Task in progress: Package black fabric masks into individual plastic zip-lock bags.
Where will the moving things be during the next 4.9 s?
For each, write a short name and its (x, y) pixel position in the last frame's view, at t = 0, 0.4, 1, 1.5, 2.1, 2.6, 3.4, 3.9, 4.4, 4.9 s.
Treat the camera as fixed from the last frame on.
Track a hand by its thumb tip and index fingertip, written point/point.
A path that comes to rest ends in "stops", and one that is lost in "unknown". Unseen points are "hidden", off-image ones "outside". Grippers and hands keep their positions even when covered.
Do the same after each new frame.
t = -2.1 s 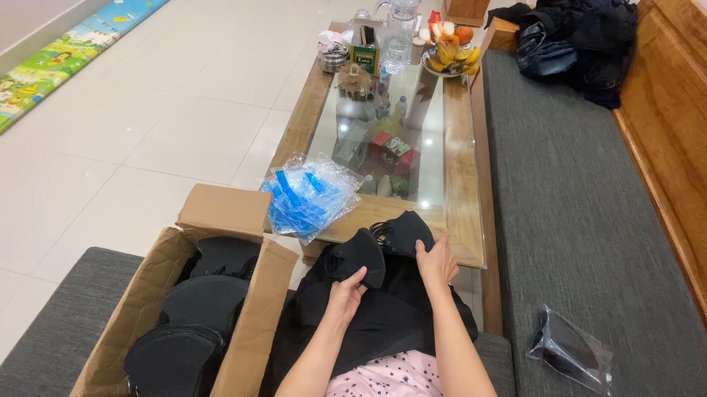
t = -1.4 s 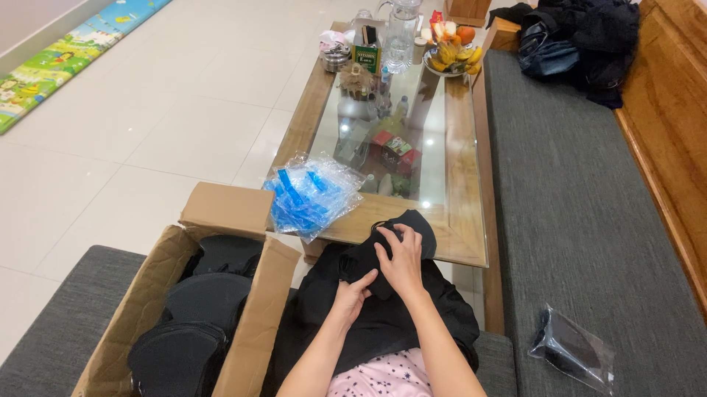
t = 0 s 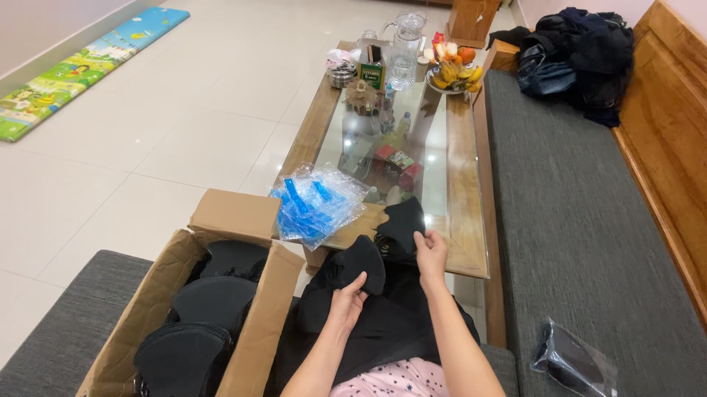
black fabric mask: (402, 226) (409, 235) (412, 234) (411, 240) (416, 239) (416, 239) (416, 239) hidden hidden hidden
black fabric mask: hidden hidden hidden hidden hidden hidden (371, 260) (403, 236) (410, 242) (416, 241)
left hand: (365, 274)/(364, 268) (366, 275)/(365, 269) (370, 272)/(363, 273) (369, 275)/(363, 271) (378, 281)/(369, 268) (380, 282)/(370, 268) (376, 279)/(367, 267) (368, 274)/(362, 268) stops
right hand: (417, 232)/(420, 233) (422, 238)/(427, 238) (426, 241)/(433, 238) (420, 247)/(435, 236) (380, 254)/(383, 239) (380, 255)/(383, 249) (386, 261)/(385, 255) (419, 234)/(421, 232) (421, 245)/(429, 238) (385, 243)/(387, 231)

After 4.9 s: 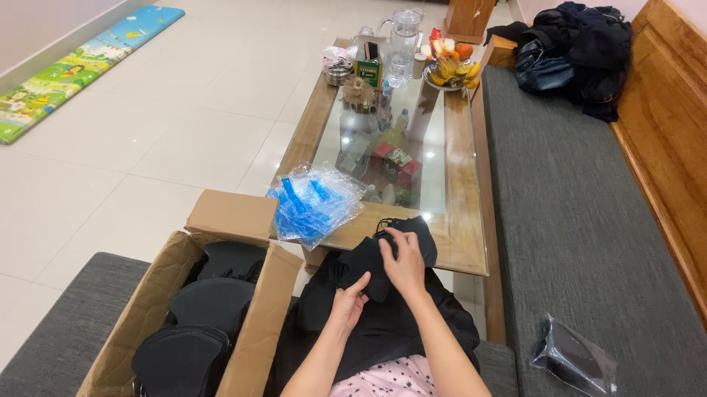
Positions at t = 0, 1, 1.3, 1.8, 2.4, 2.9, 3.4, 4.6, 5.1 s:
black fabric mask: hidden hidden (365, 256) (404, 236) (409, 240) (415, 238) stops
black fabric mask: hidden hidden hidden hidden hidden hidden hidden (364, 258) (385, 233)
right hand: (383, 241)/(385, 230) (371, 263)/(373, 254) (379, 263)/(380, 257) (419, 242)/(419, 241) (418, 248)/(424, 239) (374, 268)/(382, 243) (377, 255)/(385, 229) (375, 268)/(376, 263) (401, 247)/(404, 242)

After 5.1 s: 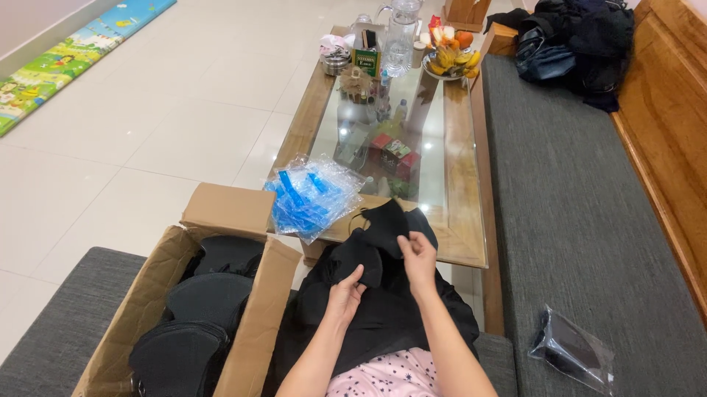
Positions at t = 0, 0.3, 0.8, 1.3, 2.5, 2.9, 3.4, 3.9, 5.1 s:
black fabric mask: (384, 226) (407, 232) (408, 233) (414, 231) (414, 231) (414, 231) (414, 231) hidden hidden
black fabric mask: hidden hidden hidden hidden hidden (363, 255) (386, 225) (404, 231) (411, 231)
left hand: (364, 265)/(360, 265) (362, 266)/(359, 266) (366, 269)/(361, 270) (369, 269)/(367, 265) (374, 275)/(370, 265) (365, 268)/(363, 264) (360, 267)/(358, 260) (362, 268)/(360, 262) (371, 270)/(369, 264)
right hand: (400, 239)/(403, 235) (416, 240)/(420, 238) (417, 241)/(422, 232) (386, 247)/(390, 236) (371, 249)/(371, 245) (370, 265)/(372, 252) (399, 232)/(401, 234) (407, 236)/(418, 224) (372, 244)/(371, 231)

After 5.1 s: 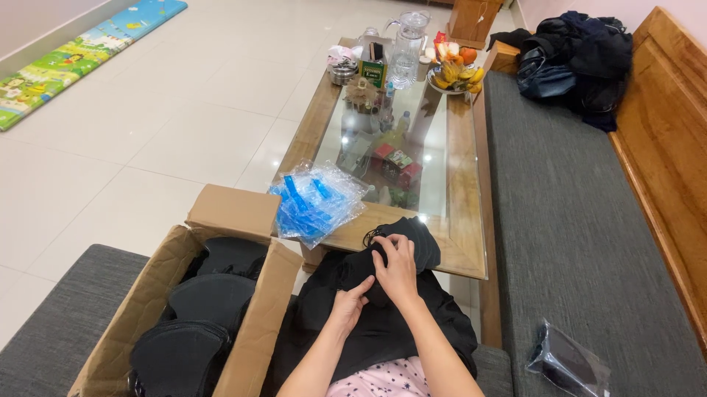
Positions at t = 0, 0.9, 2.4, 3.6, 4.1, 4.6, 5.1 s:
black fabric mask: hidden (364, 260) (403, 242) (409, 242) (416, 243) stops
right hand: (375, 251)/(375, 239) (370, 269)/(374, 255) (412, 244)/(417, 245) (406, 252)/(421, 240) (384, 261)/(389, 246) (379, 265)/(382, 260) (382, 270)/(383, 263)

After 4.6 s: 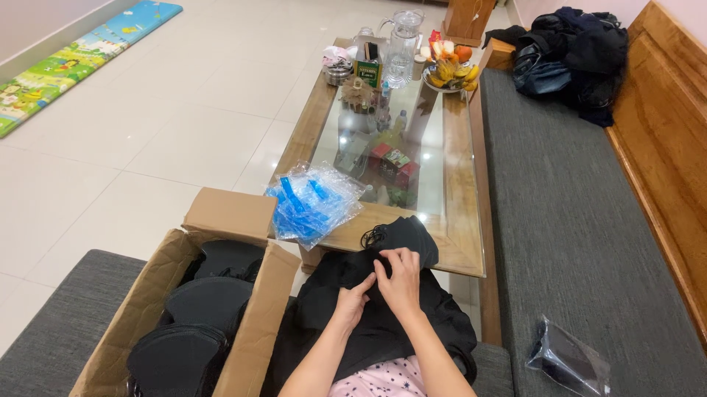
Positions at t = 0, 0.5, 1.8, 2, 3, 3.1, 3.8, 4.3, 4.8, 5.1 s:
black fabric mask: hidden (370, 257) (402, 237) (402, 236) (414, 237) (414, 237) (414, 237) (414, 237) hidden hidden
black fabric mask: hidden hidden hidden hidden hidden hidden (361, 261) (375, 239) (402, 238) (404, 237)
left hand: (379, 273)/(366, 263) (373, 270)/(363, 261) (366, 272)/(361, 262) (366, 271)/(363, 263) (370, 273)/(366, 262) (371, 273)/(365, 261) (364, 270)/(361, 262) stops
right hand: (376, 261)/(380, 256) (380, 266)/(381, 260) (410, 242)/(420, 232) (407, 239)/(417, 229) (369, 250)/(372, 233) (370, 250)/(372, 236) (369, 268)/(371, 257) (390, 241)/(392, 242) (412, 241)/(418, 238) (412, 243)/(421, 234)

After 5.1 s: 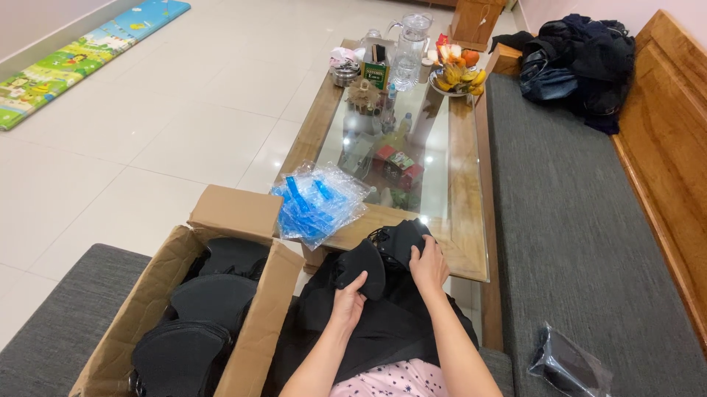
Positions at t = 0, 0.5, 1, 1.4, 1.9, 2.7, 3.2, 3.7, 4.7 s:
black fabric mask: hidden hidden hidden hidden hidden hidden (367, 262) (379, 245) (410, 239)
right hand: (415, 246)/(424, 237) (377, 259)/(390, 241) (380, 259)/(387, 235) (376, 254)/(374, 242) (381, 255)/(382, 238) (379, 255)/(378, 240) (374, 268)/(377, 258) (394, 245)/(395, 242) (417, 241)/(429, 233)

